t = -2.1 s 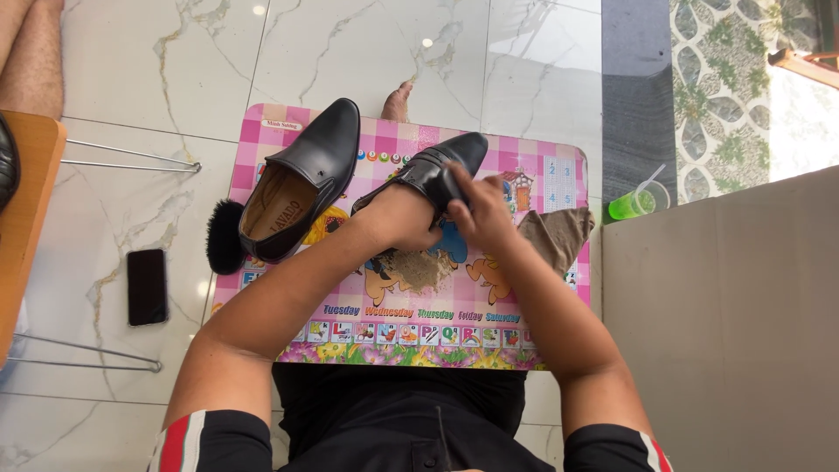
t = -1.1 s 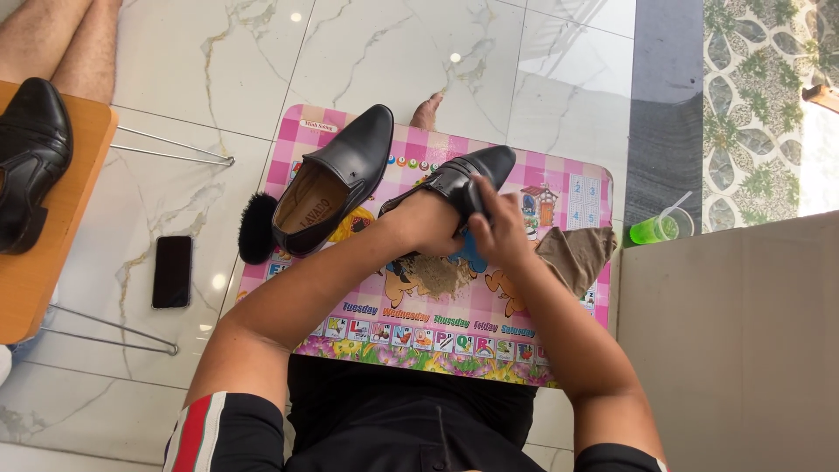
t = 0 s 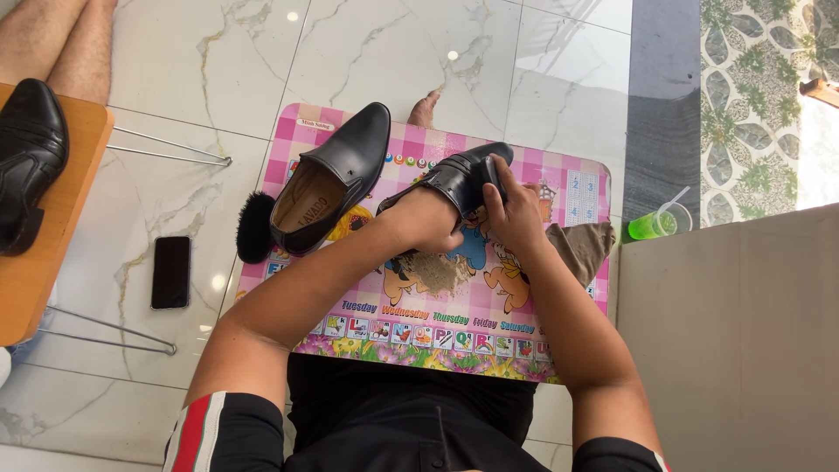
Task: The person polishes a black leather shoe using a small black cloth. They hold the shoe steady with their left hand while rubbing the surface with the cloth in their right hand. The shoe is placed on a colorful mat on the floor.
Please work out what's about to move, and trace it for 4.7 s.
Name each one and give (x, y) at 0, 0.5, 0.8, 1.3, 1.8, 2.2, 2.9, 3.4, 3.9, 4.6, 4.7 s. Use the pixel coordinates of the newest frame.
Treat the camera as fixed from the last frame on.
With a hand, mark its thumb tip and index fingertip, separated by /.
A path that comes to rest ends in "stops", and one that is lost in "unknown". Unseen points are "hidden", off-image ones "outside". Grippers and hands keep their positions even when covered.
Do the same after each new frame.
small black polishing brush: (492, 174) (487, 180) (480, 182) (491, 177) (477, 189) (480, 184) (485, 181) (479, 186) (468, 201) (492, 171) (472, 189)
left hand: (460, 228)/(439, 228) (458, 228)/(439, 230) (461, 230)/(441, 230) (458, 234)/(440, 233) (464, 231)/(454, 216) (460, 232)/(443, 230) (460, 233)/(441, 231) (459, 232)/(442, 230) (459, 231)/(439, 231) (460, 229)/(444, 226) (462, 224)/(444, 224)
right hand: (486, 192)/(493, 154) (484, 194)/(491, 161) (479, 197)/(481, 159) (485, 194)/(495, 157) (470, 205)/(479, 167) (476, 202)/(482, 164) (482, 199)/(488, 158) (473, 204)/(478, 164) (468, 222)/(470, 175) (484, 182)/(497, 150) (465, 209)/(473, 167)

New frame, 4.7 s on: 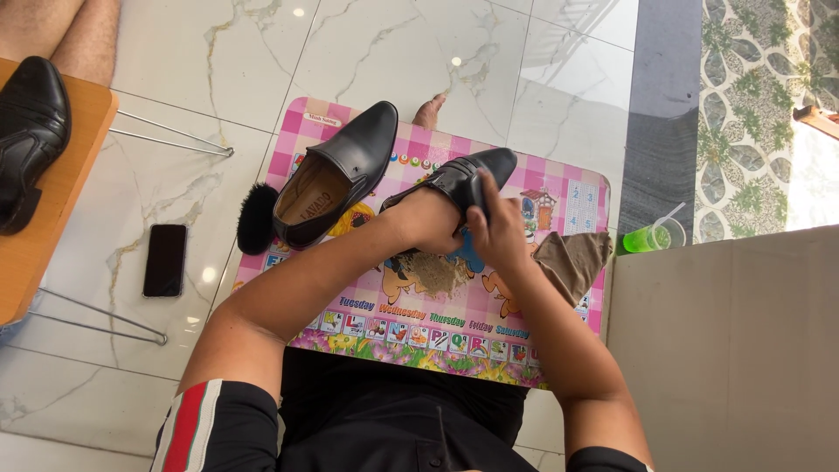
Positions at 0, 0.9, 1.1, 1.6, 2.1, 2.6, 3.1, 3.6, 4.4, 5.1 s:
small black polishing brush: (476, 191) (476, 196) (491, 185) (492, 186) (502, 176) (493, 181) (489, 185) (481, 192) stops
right hand: (468, 210)/(478, 170) (474, 212)/(481, 171) (486, 202)/(491, 164) (489, 202)/(492, 166) (494, 191)/(508, 155) (486, 197)/(496, 160) (483, 201)/(494, 163) (476, 208)/(483, 169) stops

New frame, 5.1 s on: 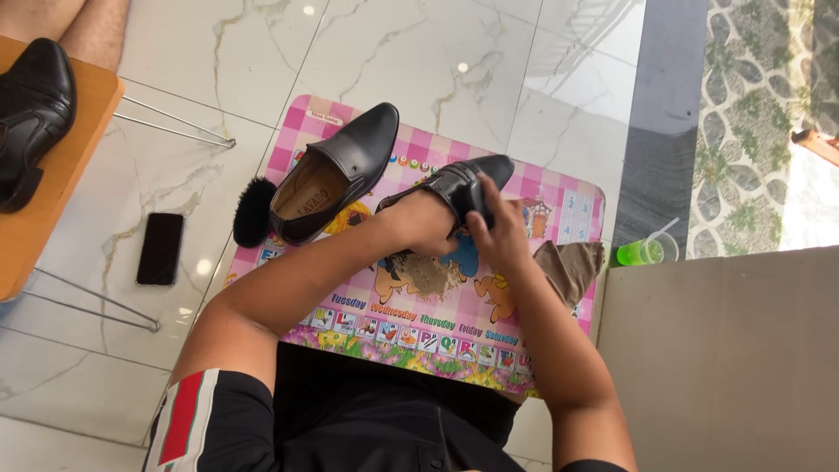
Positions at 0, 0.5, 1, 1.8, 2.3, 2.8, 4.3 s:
right hand: (467, 215)/(481, 175) (470, 222)/(475, 180) (481, 202)/(487, 173) (477, 218)/(480, 178) (482, 208)/(491, 169) (476, 213)/(483, 173) (460, 228)/(468, 180)

